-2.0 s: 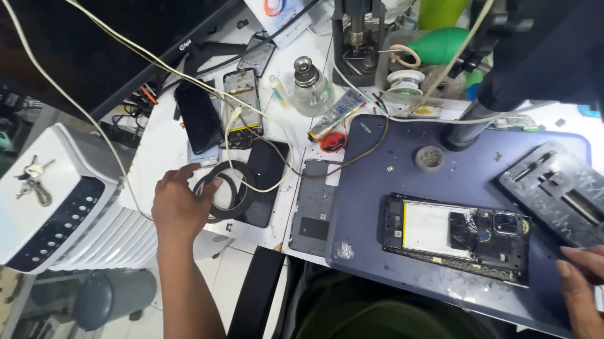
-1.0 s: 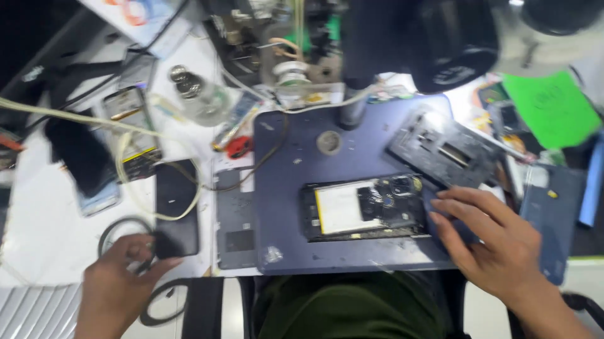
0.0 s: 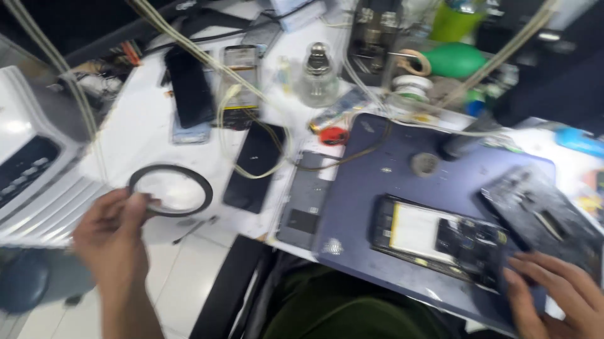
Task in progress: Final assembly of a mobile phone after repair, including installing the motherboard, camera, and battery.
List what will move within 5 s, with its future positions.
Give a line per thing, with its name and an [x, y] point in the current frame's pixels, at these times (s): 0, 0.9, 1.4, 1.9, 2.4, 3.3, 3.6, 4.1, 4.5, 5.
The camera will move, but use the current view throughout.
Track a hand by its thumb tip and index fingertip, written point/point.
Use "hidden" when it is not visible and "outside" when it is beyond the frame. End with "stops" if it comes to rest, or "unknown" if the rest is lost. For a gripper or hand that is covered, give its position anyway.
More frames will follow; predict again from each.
black tape roll: [171, 190] [451, 235] [459, 241] [480, 245] [479, 234] [461, 218] [460, 211] [451, 190] [459, 183] [475, 227]
left hand: [147, 198]/[135, 194] [460, 243]/[468, 230] [476, 256]/[481, 240] [496, 268]/[510, 256] [487, 253]/[496, 239] [501, 261]/[514, 238] [497, 255]/[516, 234] [485, 242]/[517, 209] [486, 243]/[523, 211] [454, 221]/[483, 232]
right hand: [507, 267]/[508, 264] [472, 240]/[481, 215] [498, 253]/[502, 229] [542, 268]/[536, 245] [541, 249]/[521, 227] [518, 266]/[529, 251] [516, 260]/[525, 245] [517, 236]/[531, 225] [522, 233]/[538, 225] [558, 274]/[555, 279]

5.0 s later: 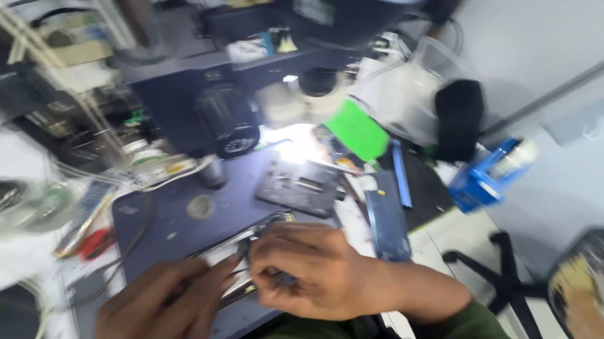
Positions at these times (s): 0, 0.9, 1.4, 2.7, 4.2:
black tape roll: [231, 254] [172, 270] [232, 271] [192, 278] [174, 272]
left hand: [209, 267]/[233, 257] [169, 260]/[191, 238] [235, 279]/[244, 258] [183, 287]/[193, 263] [190, 266]/[195, 255]
right hand: [253, 275]/[259, 277] [398, 162]/[409, 164] [248, 285]/[232, 255] [255, 250]/[246, 248] [272, 203]/[264, 200]

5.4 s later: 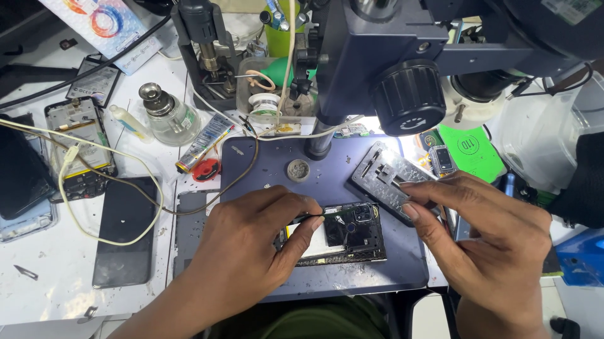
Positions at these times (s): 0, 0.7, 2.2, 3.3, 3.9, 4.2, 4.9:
black tape roll: [297, 221] [296, 223] [288, 220] [174, 194] [131, 215] [243, 194] [284, 196]
blue-handled cutters: hidden hidden hidden hidden [230, 215] [338, 228] [352, 235]
left hand: [314, 217]/[316, 213] [316, 218]/[316, 216] [308, 215]/[309, 212] [139, 218]/[131, 203] [130, 207]/[117, 198] [271, 189]/[269, 177] [304, 196]/[305, 181]
right hand: [408, 200]/[411, 190] [402, 207]/[406, 193] [421, 198]/[431, 188] outside/[134, 312] [216, 249]/[208, 207] [379, 242]/[318, 216] [371, 277]/[331, 209]

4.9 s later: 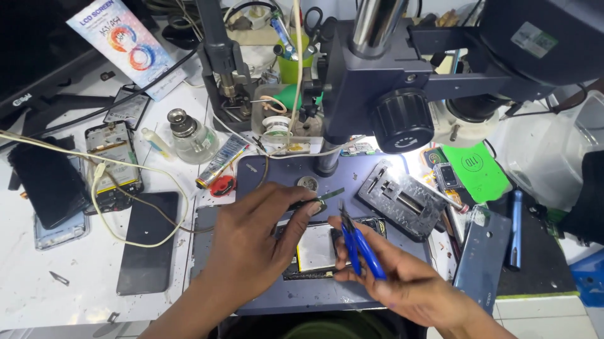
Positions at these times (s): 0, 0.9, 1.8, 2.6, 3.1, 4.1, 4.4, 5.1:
black tape roll: [294, 207] [303, 216] [304, 218] [291, 212] [312, 138] [296, 153] [323, 126] [286, 188]
blue-handled cutters: [357, 245] [352, 247] [357, 247] [397, 218] [394, 208] [380, 213] [394, 196] [392, 231]
left hand: [312, 208]/[313, 194] [323, 216]/[323, 205] [324, 217]/[322, 208] [307, 207]/[308, 201] [381, 167]/[317, 123] [349, 176]/[301, 140] [392, 146]/[332, 106] [294, 191]/[298, 175]
right hand: [373, 282]/[337, 221] [360, 277]/[346, 227] [350, 262]/[356, 215] [383, 228]/[401, 185] [382, 228]/[380, 175] [379, 244]/[367, 186] [391, 227]/[388, 166] [398, 259]/[375, 199]

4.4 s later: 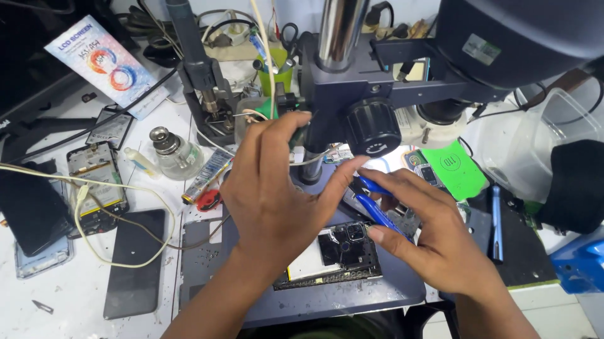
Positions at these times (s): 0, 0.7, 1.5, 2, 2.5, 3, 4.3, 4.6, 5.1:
black tape roll: [296, 137] [266, 197] [252, 249] [257, 238] [264, 230] [258, 216] [272, 210] [272, 215] [238, 96]
blue-handled cutters: [372, 200] [374, 232] [322, 247] [322, 250] [326, 249] [323, 252] [335, 250] [372, 221] [377, 209]
small strip of black tape: hidden hidden hidden hidden hidden hidden [318, 201] [357, 174] [360, 168]
left hand: [362, 153]/[303, 119] [272, 200]/[276, 185] [287, 226]/[296, 207] [293, 224]/[306, 207] [293, 220]/[295, 204] [289, 219]/[297, 205] [299, 217]/[297, 195] [294, 218]/[282, 196] [361, 160]/[274, 87]
right hand: [370, 230]/[365, 171] [378, 261]/[354, 204] [340, 261]/[328, 220] [340, 265]/[324, 229] [337, 263]/[327, 225] [329, 266]/[332, 218] [337, 258]/[339, 217] [365, 232]/[376, 192] [361, 220]/[362, 180]

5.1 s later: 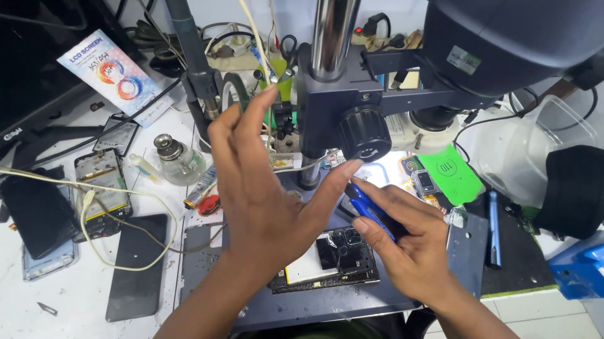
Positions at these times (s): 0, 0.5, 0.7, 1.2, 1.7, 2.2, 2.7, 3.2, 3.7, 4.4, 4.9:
black tape roll: [236, 102] [250, 90] [224, 104] [157, 222] stops
blue-handled cutters: [368, 207] [343, 239] [356, 228] [374, 233] [351, 247] [387, 195] stops
opened phone with white battery: [323, 259] [323, 259] [323, 259] [323, 259] [323, 259] [323, 259] [323, 259] [323, 259] [321, 255] [327, 247] [325, 244]
small strip of black tape: [353, 169] [371, 153] [360, 170] [339, 198] [326, 217] [334, 235] [343, 255] [363, 256] [354, 275] [339, 257] [337, 255]
left hand: [352, 161]/[270, 94] [365, 148]/[288, 84] [322, 179]/[238, 96] [177, 245]/[175, 227] [327, 224]/[328, 224] [337, 244]/[339, 239] [337, 249]/[339, 262] [334, 247]/[340, 238] [333, 276]/[330, 257] [332, 256]/[332, 249] [332, 252]/[323, 259]
right hand: [356, 221]/[356, 182] [336, 254]/[309, 218] [349, 244]/[336, 210] [366, 247]/[366, 210] [347, 265]/[346, 219] [361, 236]/[358, 214] [362, 263]/[350, 252] [374, 260]/[370, 256] [369, 277]/[367, 272] [345, 256]/[351, 256] [340, 254]/[347, 255]

